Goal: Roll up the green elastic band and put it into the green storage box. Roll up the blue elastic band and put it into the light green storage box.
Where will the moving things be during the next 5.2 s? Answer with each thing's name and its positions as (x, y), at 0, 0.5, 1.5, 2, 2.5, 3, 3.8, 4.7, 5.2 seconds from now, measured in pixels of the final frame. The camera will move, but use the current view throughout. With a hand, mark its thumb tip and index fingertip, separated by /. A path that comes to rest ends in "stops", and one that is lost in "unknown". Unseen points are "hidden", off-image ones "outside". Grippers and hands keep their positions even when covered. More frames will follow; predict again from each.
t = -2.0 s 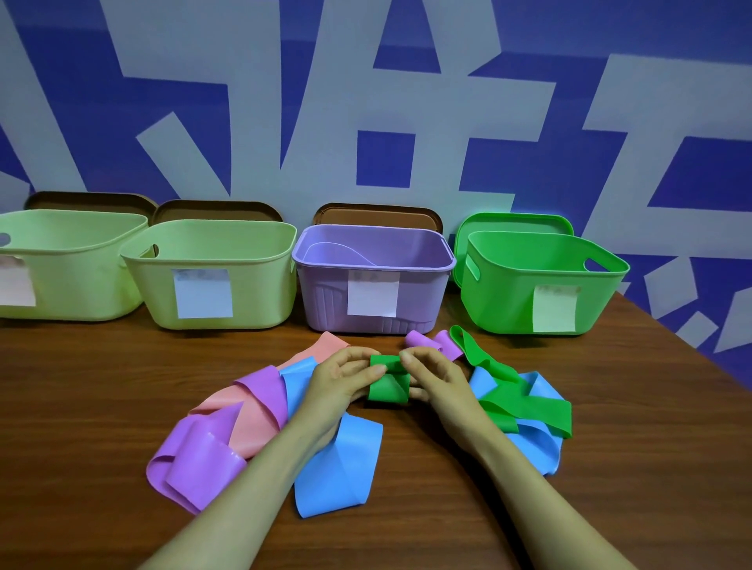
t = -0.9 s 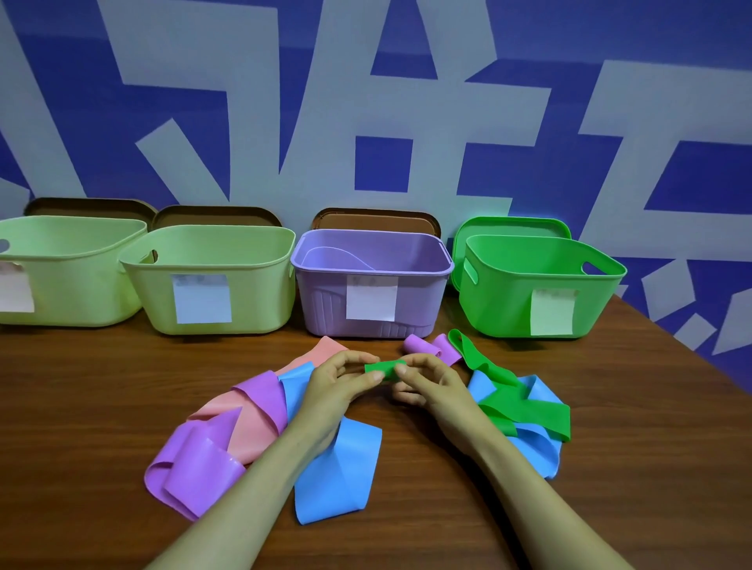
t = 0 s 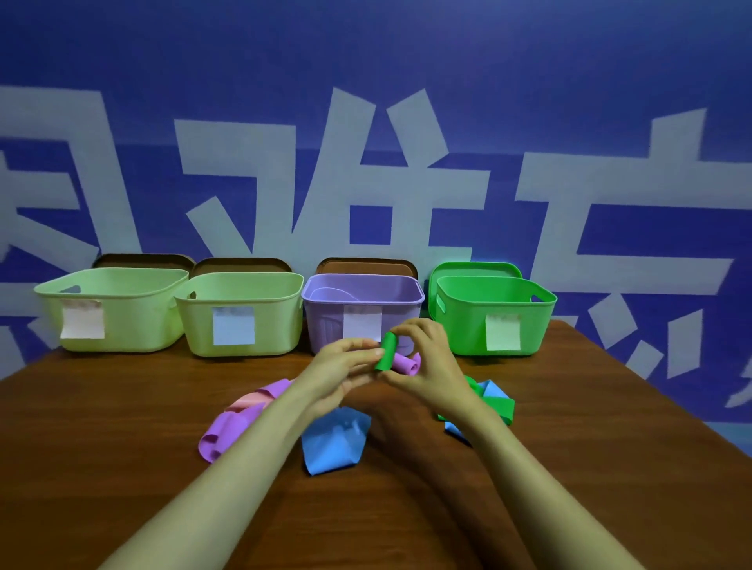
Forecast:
green elastic band: (387, 351) (393, 354) (452, 246) (471, 312) (463, 332) (465, 324) (455, 250) hidden hidden
blue elastic band: (335, 438) (335, 438) (335, 438) (335, 438) (335, 438) (335, 438) (335, 438) (329, 437) (360, 349)
left hand: (383, 353)/(381, 342) (389, 352)/(398, 342) (445, 243)/(445, 243) (461, 295)/(450, 302) (466, 306)/(451, 320) (466, 293)/(453, 307) (337, 270)/(343, 267) (303, 391)/(307, 393) (368, 330)/(355, 320)
right hand: (380, 369)/(388, 337) (424, 339)/(419, 336) (453, 246)/(459, 238) (472, 307)/(477, 301) (470, 330)/(474, 324) (469, 318)/(477, 313) (384, 262)/(384, 253) (329, 403)/(327, 416) (385, 310)/(371, 313)

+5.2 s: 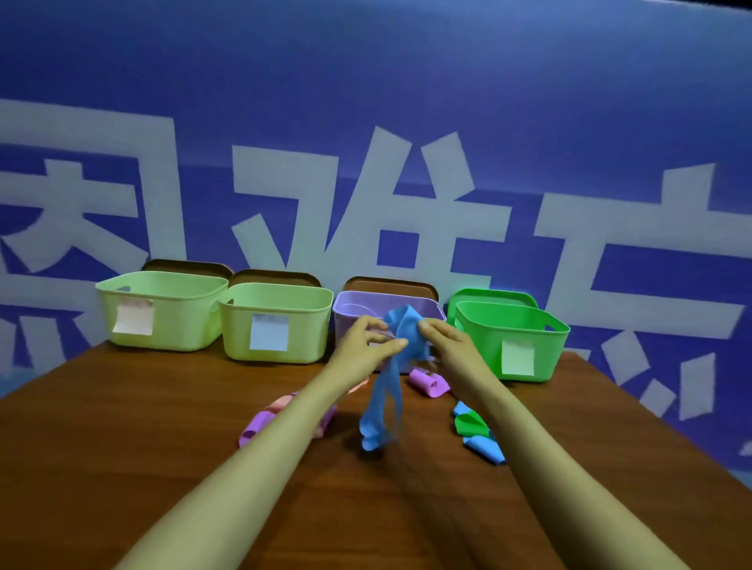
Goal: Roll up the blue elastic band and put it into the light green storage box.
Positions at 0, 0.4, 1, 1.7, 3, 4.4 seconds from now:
blue elastic band: (392, 358) (399, 336) (444, 324) (397, 337) (429, 323) (439, 315)
left hand: (403, 341)/(391, 332) (406, 300)/(406, 308) (422, 285)/(421, 275) (385, 266)/(395, 262) (424, 303)/(407, 281) (430, 385)/(429, 382)
right hand: (418, 325)/(406, 327) (443, 282)/(438, 283) (443, 259)/(432, 263) (445, 329)/(442, 327) (437, 249)/(434, 252) (456, 241)/(451, 240)

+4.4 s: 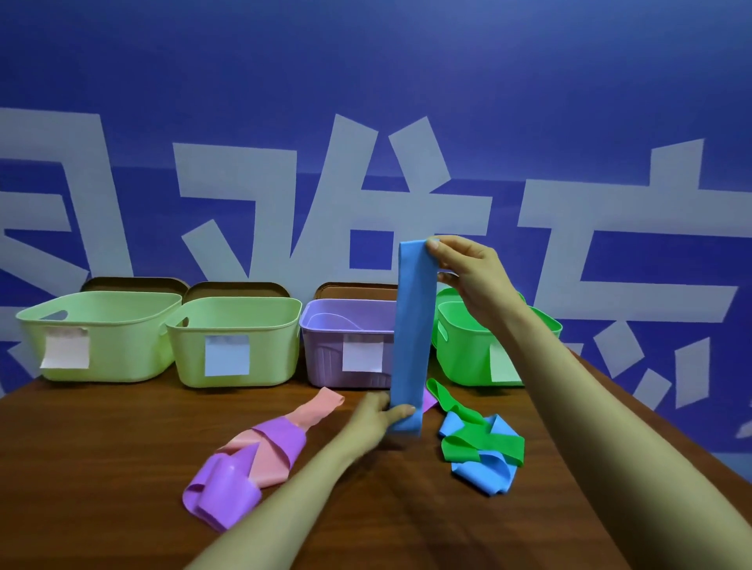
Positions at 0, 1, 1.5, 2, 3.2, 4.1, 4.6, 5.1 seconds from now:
blue elastic band: (412, 335) (394, 516) (393, 505) (395, 509) (395, 507) (396, 509) (395, 506) (391, 504)
left hand: (411, 409)/(410, 404) (365, 452)/(344, 439) (387, 407)/(388, 402) (380, 390)/(390, 395) (386, 404)/(390, 396) (382, 407)/(380, 397) (384, 411)/(380, 395) (392, 415)/(388, 404)
right hand: (428, 244)/(422, 244) (387, 402)/(386, 406) (398, 394)/(396, 389) (393, 400)/(386, 393) (395, 407)/(391, 398) (396, 400)/(394, 408) (395, 406)/(394, 401) (394, 415)/(395, 404)

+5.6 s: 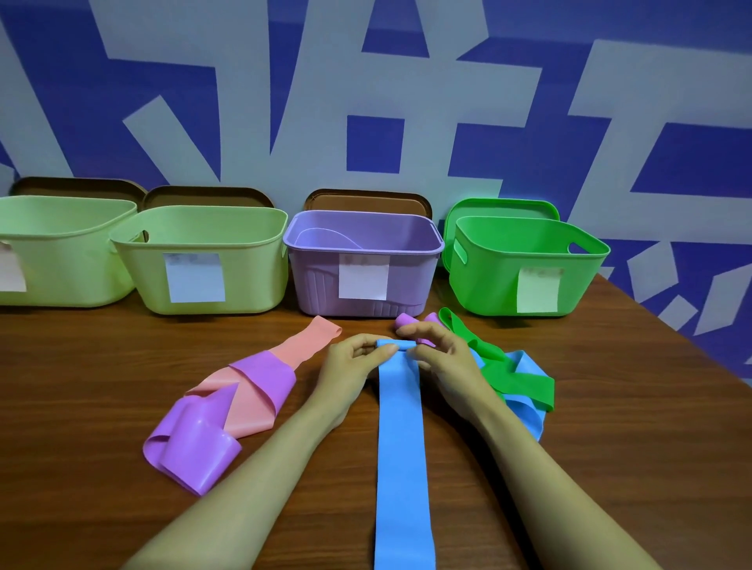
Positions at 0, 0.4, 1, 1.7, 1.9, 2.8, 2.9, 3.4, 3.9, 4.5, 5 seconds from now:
blue elastic band: (402, 448) (402, 445) (400, 443) (405, 433) (403, 427) (401, 416) (401, 415) (402, 408) (401, 400) (398, 388) (395, 384)
left hand: (391, 344)/(392, 337) (393, 346)/(393, 334) (397, 349)/(386, 345) (390, 352)/(384, 339) (398, 357)/(394, 345) (389, 354)/(386, 339) (392, 353)/(383, 336) (403, 362)/(382, 347) (391, 347)/(383, 342) (400, 351)/(389, 332) (403, 363)/(396, 337)

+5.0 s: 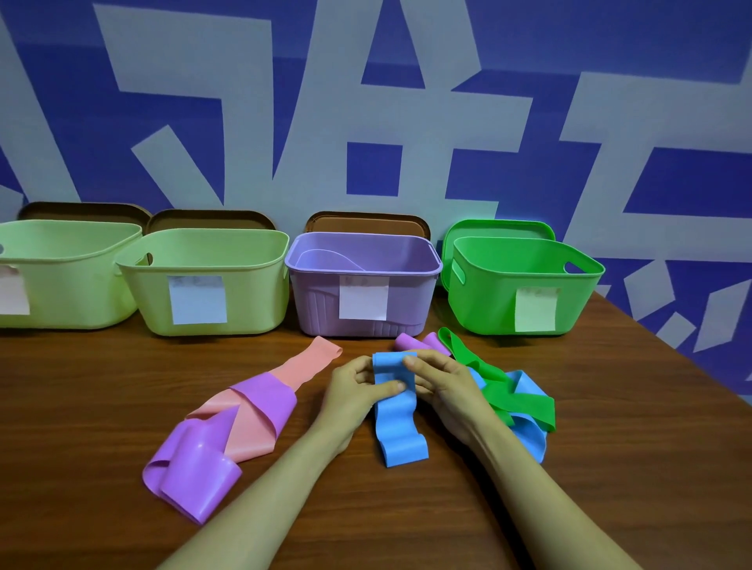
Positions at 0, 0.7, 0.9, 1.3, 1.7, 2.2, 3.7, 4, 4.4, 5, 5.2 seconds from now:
blue elastic band: (396, 405) (398, 408) (397, 406) (398, 399) (400, 398) (395, 391) (396, 372) (396, 369) (395, 370) (385, 345) (353, 283)
left hand: (403, 384)/(396, 358) (389, 365)/(394, 360) (388, 366)/(394, 356) (400, 382)/(390, 359) (401, 377)/(384, 359) (391, 374)/(378, 356) (390, 370)/(379, 354) (391, 376)/(383, 359) (385, 368)/(382, 361) (381, 368)/(378, 349) (352, 304)/(349, 286)
right hand: (405, 360)/(398, 356) (400, 384)/(400, 360) (401, 365)/(398, 353) (407, 363)/(402, 357) (402, 380)/(403, 361) (402, 361)/(402, 366) (404, 362)/(403, 363) (405, 369)/(401, 359) (403, 382)/(398, 358) (388, 350)/(398, 328) (357, 280)/(367, 262)

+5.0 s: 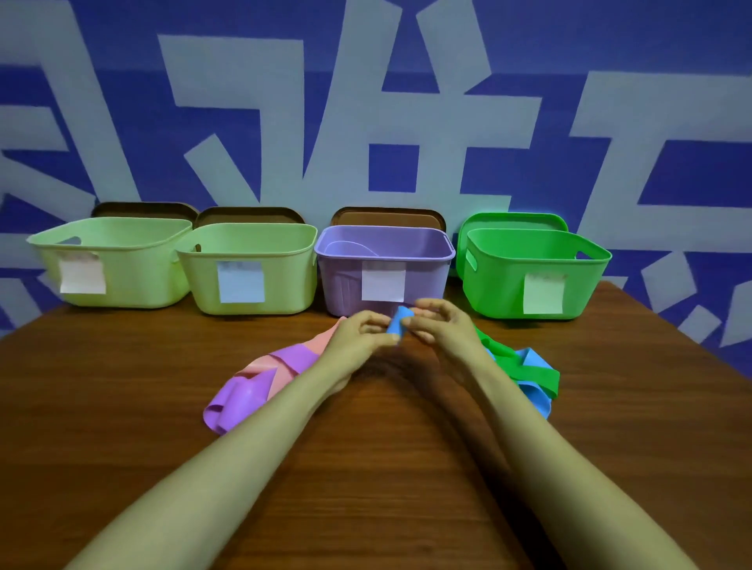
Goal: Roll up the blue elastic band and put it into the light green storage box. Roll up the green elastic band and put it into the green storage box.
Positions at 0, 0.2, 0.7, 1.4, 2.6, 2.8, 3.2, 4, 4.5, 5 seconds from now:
blue elastic band: (399, 321) (372, 265) (308, 182) (246, 260) (234, 279) (233, 274) (238, 274) (238, 274) hidden hidden
green elastic band: (521, 369) (521, 369) (521, 369) (521, 369) (521, 369) (521, 369) (521, 369) (521, 369) (493, 372) (459, 333)
blue elastic band: (536, 396) (536, 396) (536, 396) (536, 396) (536, 396) (536, 396) (536, 396) (536, 396) (536, 396) (460, 380)
left hand: (396, 341)/(394, 324) (371, 283)/(368, 267) (306, 197)/(300, 188) (220, 256)/(225, 266) (220, 266)/(225, 274) (219, 259)/(225, 268) (248, 197)/(249, 199) (467, 338)/(460, 322) (481, 380)/(476, 355) (443, 309)/(431, 302)
right hand: (403, 325)/(411, 306) (375, 263)/(384, 247) (311, 189)/(315, 182) (246, 265)/(252, 256) (237, 283)/(244, 287) (241, 281)/(241, 281) (266, 192)/(264, 190) (480, 307)/(487, 296) (484, 341)/(482, 348) (470, 252)/(467, 257)

